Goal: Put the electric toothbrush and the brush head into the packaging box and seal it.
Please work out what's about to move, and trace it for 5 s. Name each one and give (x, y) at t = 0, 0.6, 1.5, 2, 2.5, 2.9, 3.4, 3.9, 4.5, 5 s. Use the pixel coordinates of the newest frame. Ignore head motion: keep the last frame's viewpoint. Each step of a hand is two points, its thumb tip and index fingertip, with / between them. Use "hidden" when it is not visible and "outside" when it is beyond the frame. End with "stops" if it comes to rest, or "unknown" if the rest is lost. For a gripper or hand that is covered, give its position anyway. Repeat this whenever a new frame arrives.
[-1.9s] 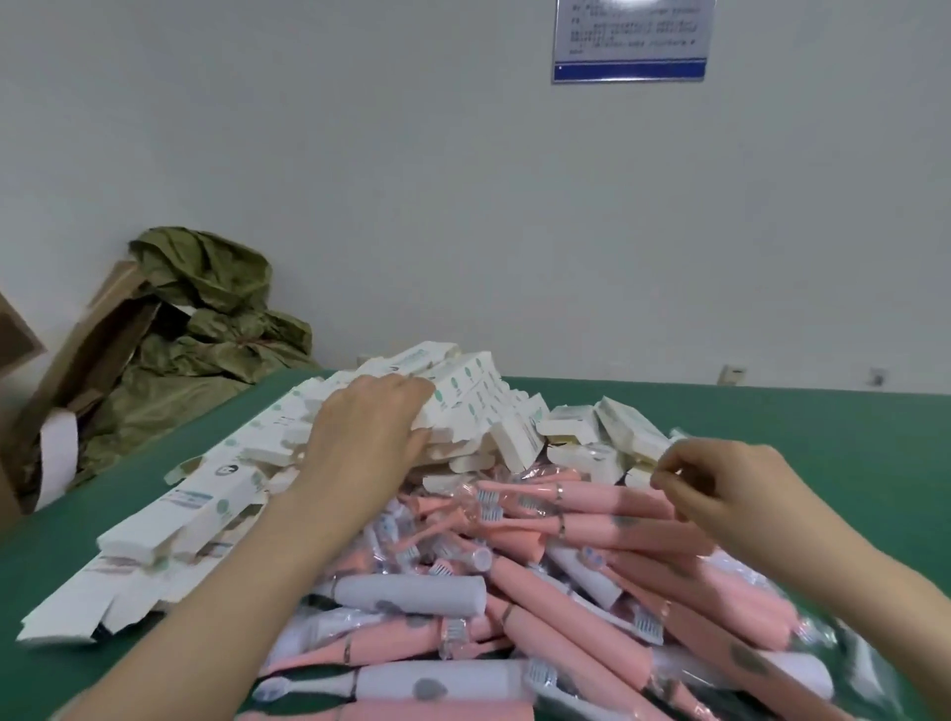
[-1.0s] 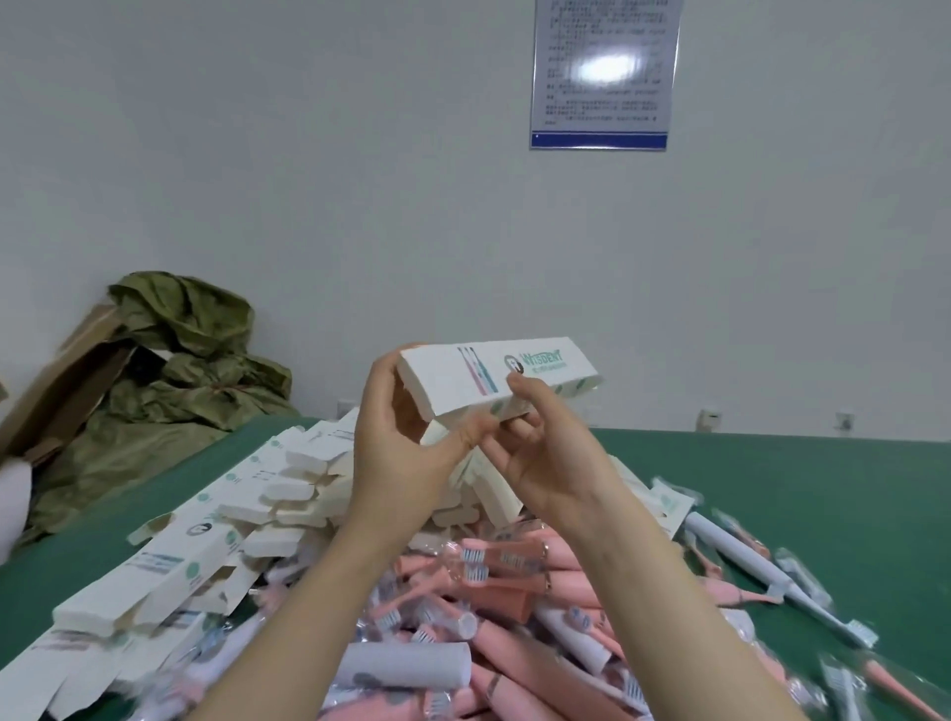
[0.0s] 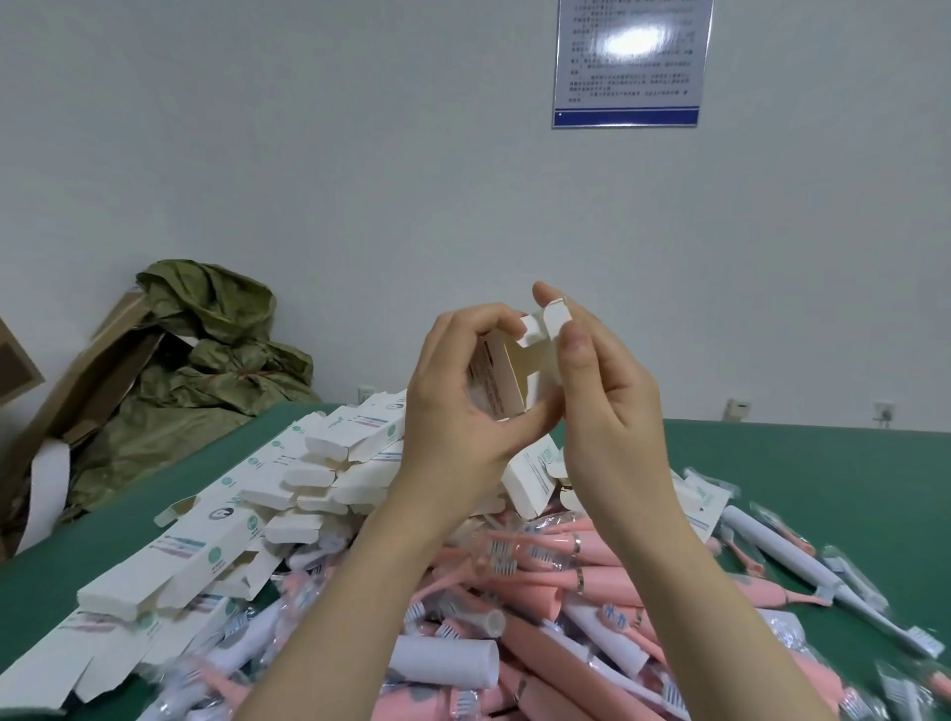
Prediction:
white Wisdent toothbrush box: (516, 364) (529, 378) (430, 333) (430, 419) (275, 529) (403, 512) (456, 504) (420, 498) (431, 522) (423, 529)
pink electric toothbrush: (618, 548) (618, 548) (618, 548) hidden hidden hidden hidden (627, 559) (664, 540) (526, 521)
left hand: (566, 376)/(535, 323) (570, 398)/(544, 324) (412, 303)/(346, 258) (339, 427)/(278, 365) (467, 488)/(459, 406) (414, 421)/(439, 468) (496, 525)/(460, 491) (450, 506)/(439, 453) (448, 554)/(448, 488) (444, 566)/(446, 487)
right hand: (564, 326)/(531, 288) (559, 345)/(556, 296) (581, 361)/(569, 402) (527, 391)/(519, 402) (443, 405)/(410, 441) (453, 442)/(432, 457) (483, 453)/(475, 464) (575, 544)/(579, 539) (634, 514)/(631, 534) (508, 534)/(505, 518)

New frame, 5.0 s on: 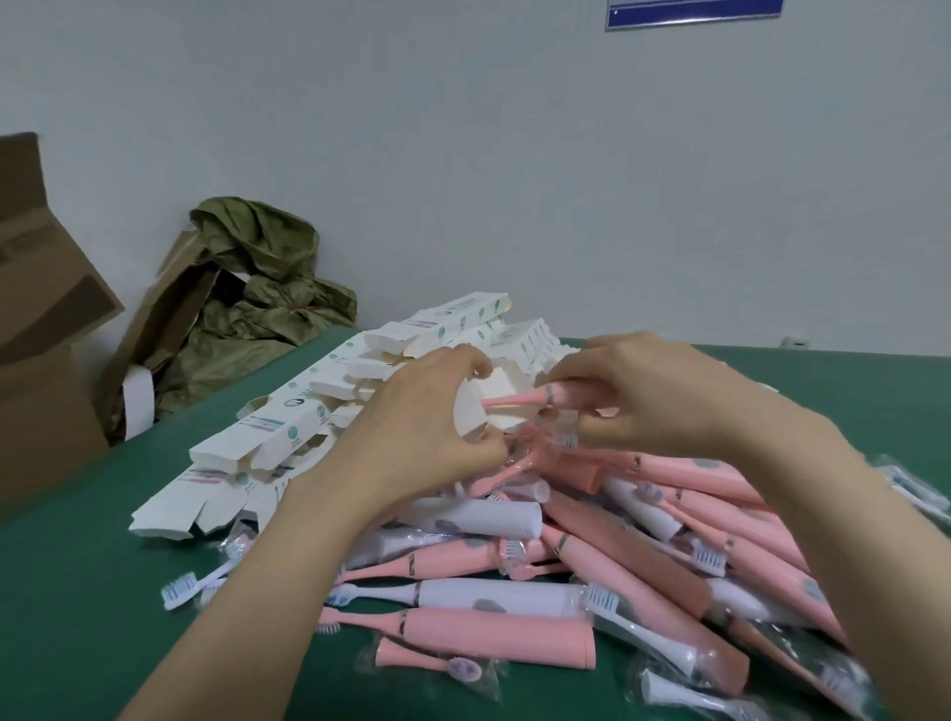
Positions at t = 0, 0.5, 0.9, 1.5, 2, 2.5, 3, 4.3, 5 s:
white Wisdent toothbrush box: (475, 404) (454, 410) (449, 388) (429, 382) (463, 391) (476, 386) (396, 465) (496, 384) (501, 407)
pink electric toothbrush: (572, 395) (531, 387) (529, 343) hidden hidden hidden hidden hidden hidden
wrapped pink brush head: (505, 474) (505, 474) (505, 474) (500, 480) (574, 311) (514, 346) (534, 361) hidden hidden
wrapped pink brush head: hidden hidden hidden hidden hidden hidden hidden (593, 326) (538, 379)
left hand: (495, 433)/(495, 371) (487, 426)/(477, 371) (471, 403)/(456, 349) (455, 398)/(437, 345) (487, 408)/(466, 352) (514, 398)/(485, 328) (564, 393)/(517, 325) (525, 403)/(496, 336) (543, 427)/(517, 347)
right hand: (554, 407)/(551, 399) (527, 396)/(561, 360) (556, 310)/(566, 301) (505, 473)/(484, 451) (551, 312)/(559, 322) (526, 326)/(518, 301) (542, 337)/(539, 342) (592, 326)/(555, 320) (536, 349)/(549, 336)

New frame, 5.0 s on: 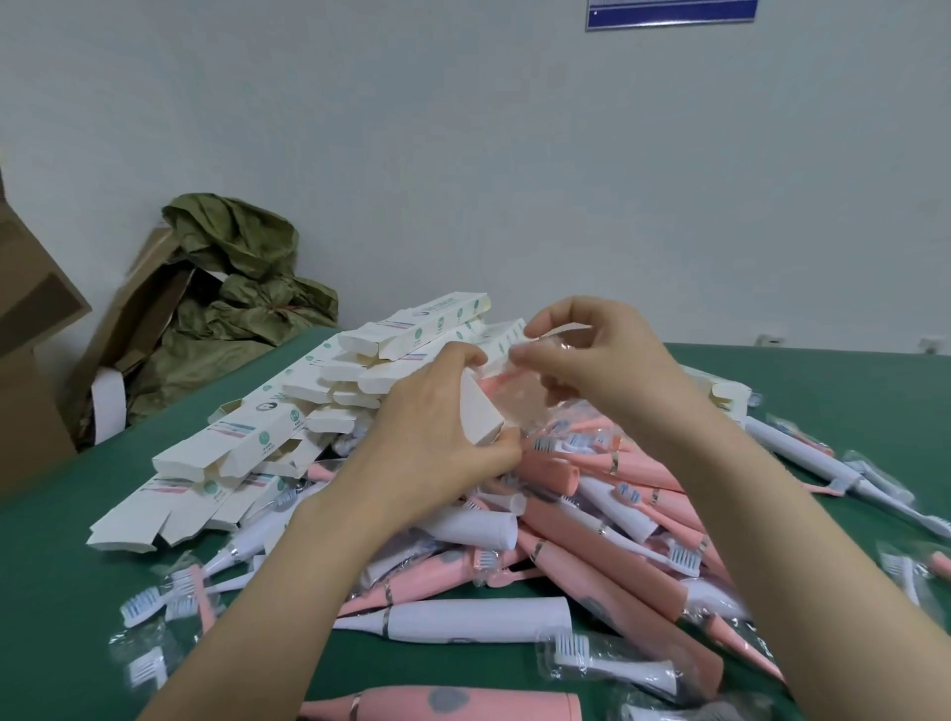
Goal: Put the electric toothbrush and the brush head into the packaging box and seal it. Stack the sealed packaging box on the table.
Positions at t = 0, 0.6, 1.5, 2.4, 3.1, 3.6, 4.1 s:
white Wisdent toothbrush box: (475, 409) (470, 395) (363, 481) (439, 390) (79, 329) outside (31, 483)
wrapped pink brush head: (513, 381) (483, 361) hidden hidden hidden hidden hidden
left hand: (518, 429)/(492, 348) (519, 412)/(486, 332) (510, 370)/(490, 374) (508, 385)/(468, 351) (310, 313)/(258, 248) (101, 520)/(50, 513) (229, 353)/(206, 318)
right hand: (511, 350)/(524, 337) (477, 357)/(465, 369) (510, 326)/(503, 376) (497, 339)/(478, 309) (524, 348)/(496, 355) (461, 454)/(442, 461) (488, 434)/(466, 446)

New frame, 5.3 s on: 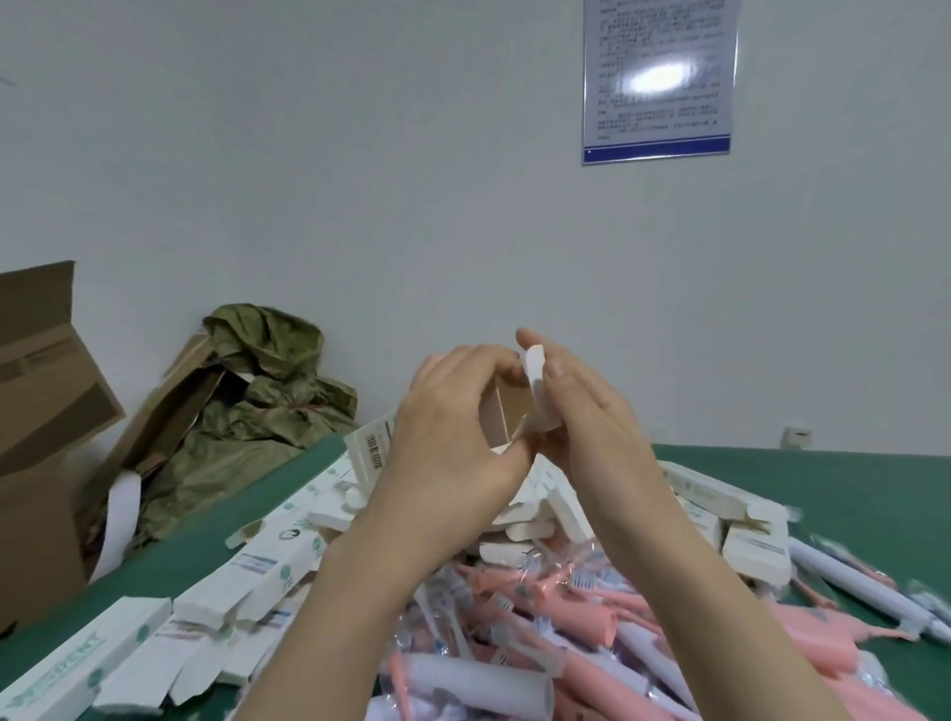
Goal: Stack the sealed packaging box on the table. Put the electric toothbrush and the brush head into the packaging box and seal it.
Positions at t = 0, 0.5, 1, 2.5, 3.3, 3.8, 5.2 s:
white Wisdent toothbrush box: (498, 409) (500, 408) (502, 417) (445, 376) (431, 522) (467, 531) (326, 639)
left hand: (535, 422)/(533, 379) (548, 436)/(528, 355) (565, 432)/(531, 347) (441, 343)/(360, 294) (482, 557)/(425, 437) (490, 583)/(507, 486) (487, 579)/(471, 525)
right hand: (534, 352)/(501, 333) (569, 356)/(534, 322) (559, 361)/(519, 350) (548, 395)/(534, 423) (461, 510)/(475, 475) (517, 476)/(500, 492) (719, 648)/(723, 625)

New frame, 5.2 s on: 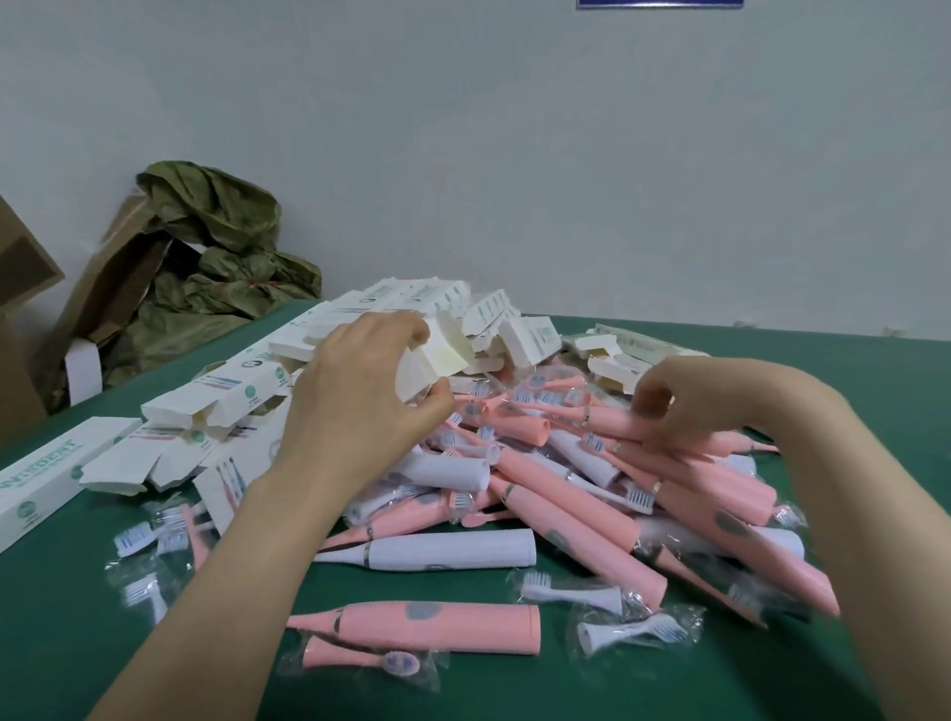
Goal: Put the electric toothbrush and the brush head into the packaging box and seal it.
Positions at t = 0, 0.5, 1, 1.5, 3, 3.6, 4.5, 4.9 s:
white Wisdent toothbrush box: (290, 431) (243, 467) (251, 451) (263, 459) (281, 460) (258, 460) (252, 460) (259, 432)
pink electric toothbrush: (654, 431) (530, 315) (532, 297) (419, 348) hidden hidden hidden hidden
wrapped pink brush head: hidden hidden hidden hidden (435, 375) (408, 351) (398, 374) (367, 357)
left hand: (435, 380)/(423, 338) (406, 387)/(390, 346) (415, 377)/(379, 311) (427, 375)/(387, 308) (444, 410)/(422, 341) (426, 381)/(390, 319) (422, 380)/(381, 299) (392, 360)/(337, 284)
right hand: (630, 444)/(636, 428) (552, 332)/(544, 325) (585, 249)/(601, 250) (450, 296)/(449, 279) (432, 373)/(438, 380) (429, 343)/(427, 320) (440, 331)/(397, 324) (434, 425)/(448, 425)

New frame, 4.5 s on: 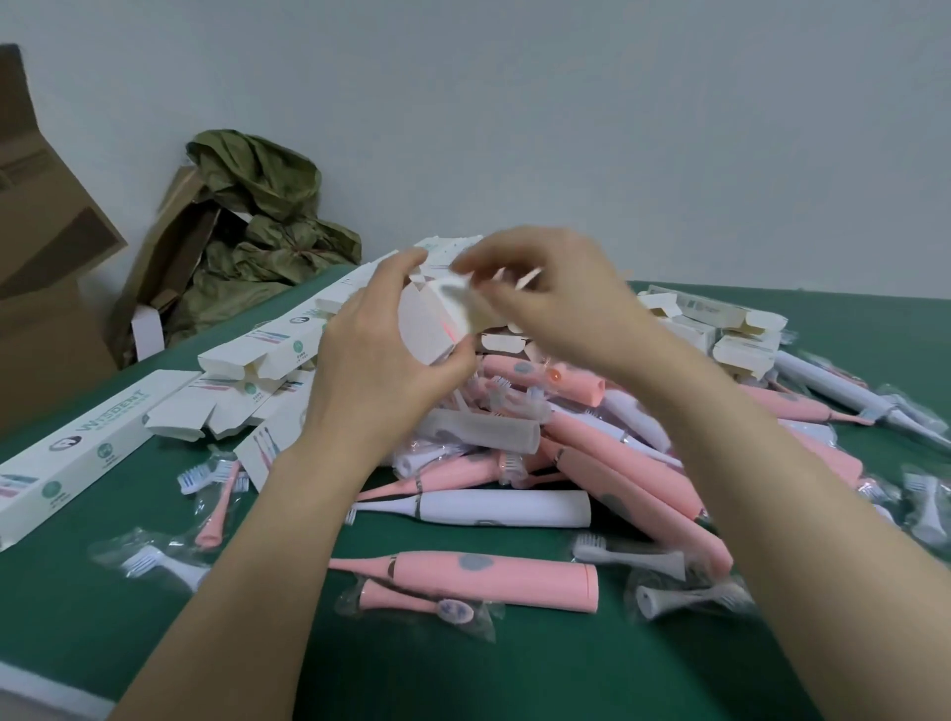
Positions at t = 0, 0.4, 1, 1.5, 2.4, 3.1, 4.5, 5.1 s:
white Wisdent toothbrush box: (305, 409) (311, 382) (300, 356) (288, 372) (341, 415) (348, 414) (335, 399) (342, 396)
wrapped pink brush head: (447, 327) (416, 308) (381, 293) (400, 301) hidden hidden hidden hidden
wrapped white brush head: hidden (472, 380) (508, 371) hidden hidden hidden hidden hidden
wrapped pink brush head: hidden hidden (403, 426) (426, 396) (477, 329) (478, 315) hidden hidden
left hand: (472, 333)/(429, 248) (441, 311)/(385, 230) (410, 287)/(340, 210) (423, 302)/(361, 223) (489, 376)/(470, 296) (506, 378)/(482, 290) (519, 368)/(442, 243) (476, 288)/(437, 273)
right hand: (492, 281)/(446, 273) (480, 384)/(494, 385) (522, 357)/(509, 359) (392, 406)/(395, 390) (475, 331)/(477, 336) (488, 329)/(487, 321) (507, 287)/(499, 308) (471, 262)/(449, 258)

